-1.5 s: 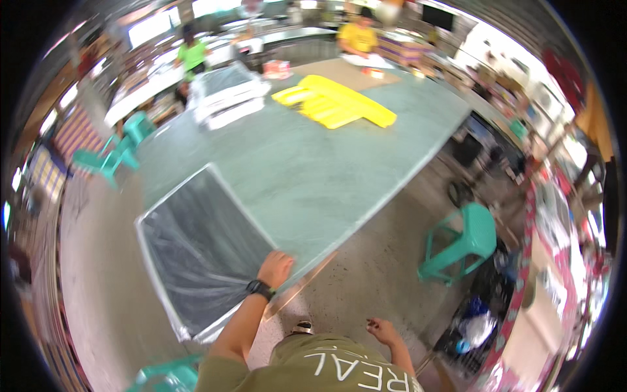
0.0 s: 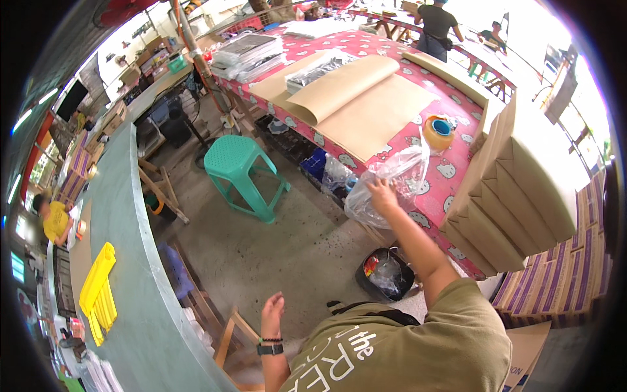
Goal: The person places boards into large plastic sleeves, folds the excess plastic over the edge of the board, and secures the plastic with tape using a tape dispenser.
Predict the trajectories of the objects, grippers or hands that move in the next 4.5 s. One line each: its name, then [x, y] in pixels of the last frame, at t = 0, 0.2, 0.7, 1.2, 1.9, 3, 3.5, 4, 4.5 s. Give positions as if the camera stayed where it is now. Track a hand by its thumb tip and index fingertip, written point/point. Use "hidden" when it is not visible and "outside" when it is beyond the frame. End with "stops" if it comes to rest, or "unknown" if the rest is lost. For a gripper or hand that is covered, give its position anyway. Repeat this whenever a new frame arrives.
large clear plastic sleeve: [389, 184] [394, 196] [317, 297] [272, 365] outside outside outside outside outside
left hand: [279, 301]/[278, 294] [282, 303]/[282, 298] [279, 301]/[276, 286] outside outside outside outside outside outside
right hand: [365, 204]/[364, 187] [384, 198]/[378, 194] [285, 284]/[267, 263] [282, 335]/[277, 333] outside outside outside outside outside

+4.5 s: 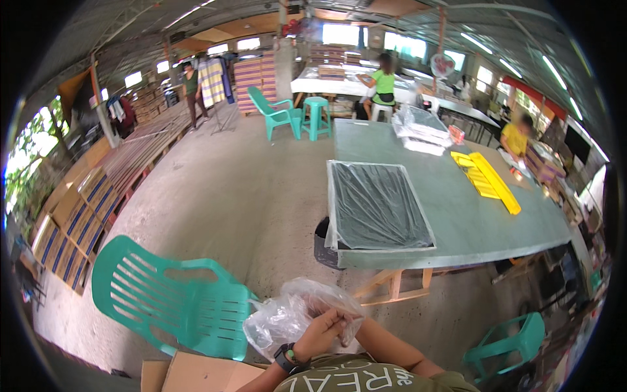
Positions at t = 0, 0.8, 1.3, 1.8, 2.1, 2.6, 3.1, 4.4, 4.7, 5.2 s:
black board wrapped in plastic: [377, 206] [377, 206] [377, 206] [377, 206] [377, 206] [377, 206] [377, 206] [377, 206] [374, 211] [376, 193]
large clear plastic sleeve: [299, 316] [283, 300] [313, 339] [347, 307] [343, 322] [391, 312] [408, 266] [372, 182] [367, 183] [370, 164]
left hand: [343, 321]/[347, 320] [335, 315]/[345, 301] [334, 324]/[331, 312] [263, 317]/[283, 324] [230, 293]/[248, 301] [253, 268]/[274, 263] [328, 230]/[333, 231] [331, 176]/[329, 170] [327, 174]/[325, 172] [325, 158]/[328, 158]
right hand: [316, 303]/[305, 297] [349, 294]/[347, 288] [343, 299]/[343, 298] [456, 274]/[444, 268] [442, 294]/[425, 284] [463, 286]/[445, 279] [466, 257]/[457, 253] [403, 176]/[404, 174] [399, 178]/[400, 179] [406, 158]/[402, 159]

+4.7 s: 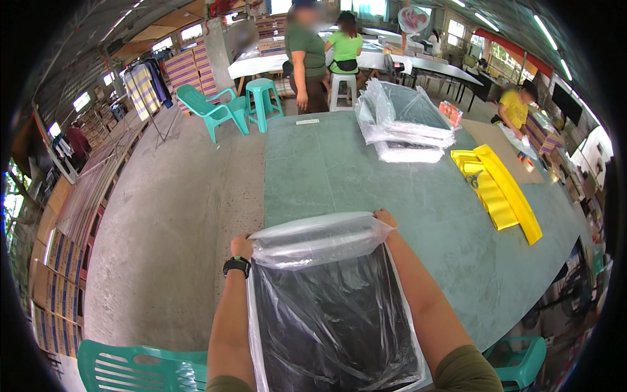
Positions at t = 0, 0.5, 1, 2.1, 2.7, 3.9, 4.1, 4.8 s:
black board wrapped in plastic: [331, 306] [327, 303] [330, 309] [333, 325] stops
large clear plastic sleeve: [319, 240] [316, 225] [312, 245] [327, 287] [328, 296] [338, 329] stops
left hand: [254, 239]/[252, 234] [236, 233]/[242, 230] [239, 275]/[240, 281] [256, 345]/[253, 341] [259, 370]/[259, 365] outside outside outside
right hand: [371, 220]/[373, 218] [382, 197]/[376, 198] [395, 247]/[387, 242] [410, 309]/[412, 305] [423, 330]/[422, 321] [431, 371]/[423, 376] [428, 376]/[421, 380] [413, 383]/[407, 386]

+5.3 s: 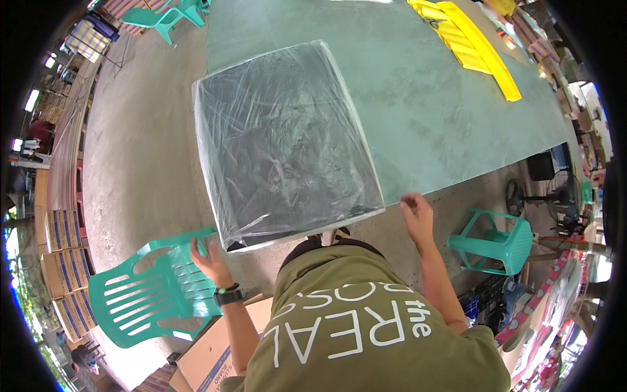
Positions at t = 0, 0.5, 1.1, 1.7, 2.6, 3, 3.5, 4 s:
black board wrapped in plastic: [284, 145] [286, 143] [281, 136] [290, 181] [299, 162] [298, 153] [342, 132] hidden
large clear plastic sleeve: [284, 145] [287, 144] [281, 137] [289, 183] [298, 164] [297, 152] [337, 128] hidden
left hand: [220, 243]/[201, 236] [310, 231]/[311, 222] [230, 211]/[213, 205] [232, 271]/[233, 266] [284, 242]/[292, 236] [264, 222]/[276, 215] [348, 212]/[324, 201] [452, 214]/[447, 192]
right hand: [399, 207]/[401, 200] [347, 227]/[346, 224] [370, 190]/[379, 178] [368, 252]/[367, 250] [315, 269]/[310, 268] [301, 279]/[300, 278] [417, 324]/[418, 322] outside

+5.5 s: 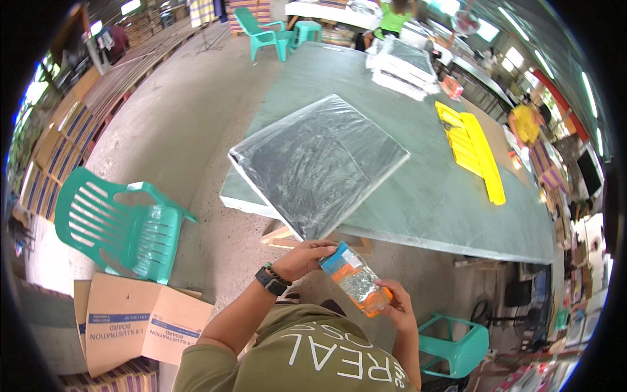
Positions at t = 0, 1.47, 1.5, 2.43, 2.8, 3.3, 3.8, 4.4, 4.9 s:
black board wrapped in plastic: [318, 162] [318, 162] [318, 162] [303, 165] [283, 179] [281, 182] [282, 182] [286, 182] [277, 182]
large clear plastic sleeve: [318, 162] [314, 159] [314, 160] [303, 165] [283, 178] [280, 181] [281, 181] [286, 182] [275, 179]
orange and blue tape dispenser: [357, 280] [299, 186] [299, 186] [298, 197] [294, 214] [297, 219] [302, 222] [313, 229] [307, 230]
left hand: [329, 242]/[342, 248] [250, 153]/[238, 134] [250, 154]/[239, 135] [225, 180]/[207, 164] [207, 214]/[212, 214] [220, 226]/[224, 219] [274, 246]/[288, 242] [251, 238]/[244, 239] [225, 211]/[244, 194]
right hand: [379, 310]/[378, 285] [302, 201]/[316, 181] [302, 201]/[315, 181] [303, 215]/[309, 193] [311, 234]/[305, 208] [313, 232]/[307, 206] [318, 231]/[310, 205] [319, 232]/[315, 208] [325, 224]/[322, 196]

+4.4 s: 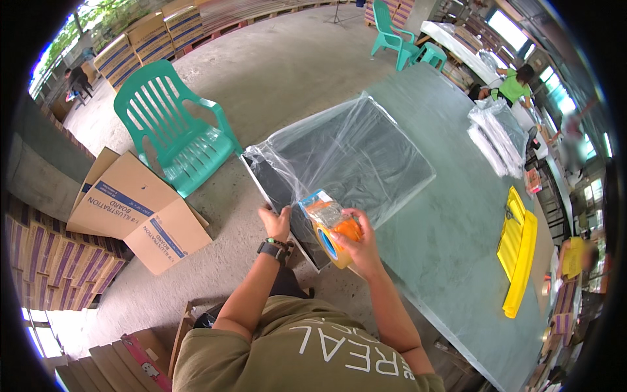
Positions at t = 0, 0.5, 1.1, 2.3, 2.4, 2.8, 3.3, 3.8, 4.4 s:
black board wrapped in plastic: [338, 174] [329, 169] [334, 174] [336, 166] [336, 166] [336, 166] [336, 166] [336, 166] [348, 158]
large clear plastic sleeve: [338, 174] [331, 166] [335, 172] [340, 162] [336, 161] [334, 168] [334, 168] [334, 168] [349, 158]
orange and blue tape dispenser: [332, 228] [330, 226] [325, 237] [312, 213] [310, 213] [309, 214] [342, 305] [323, 274] [348, 267]
left hand: [278, 204]/[271, 201] [270, 167]/[295, 163] [269, 196]/[263, 198] [292, 176]/[269, 154] [295, 177]/[283, 151] [306, 183]/[301, 154] [301, 182]/[297, 153] [293, 251]/[296, 224] [322, 211]/[341, 197]
right hand: [336, 235]/[348, 212] [346, 231]/[359, 205] [327, 235]/[338, 220] [302, 202]/[318, 190] [302, 202]/[318, 190] [305, 212]/[320, 200] [346, 319]/[356, 300] [322, 283]/[332, 267] [352, 285]/[367, 262]

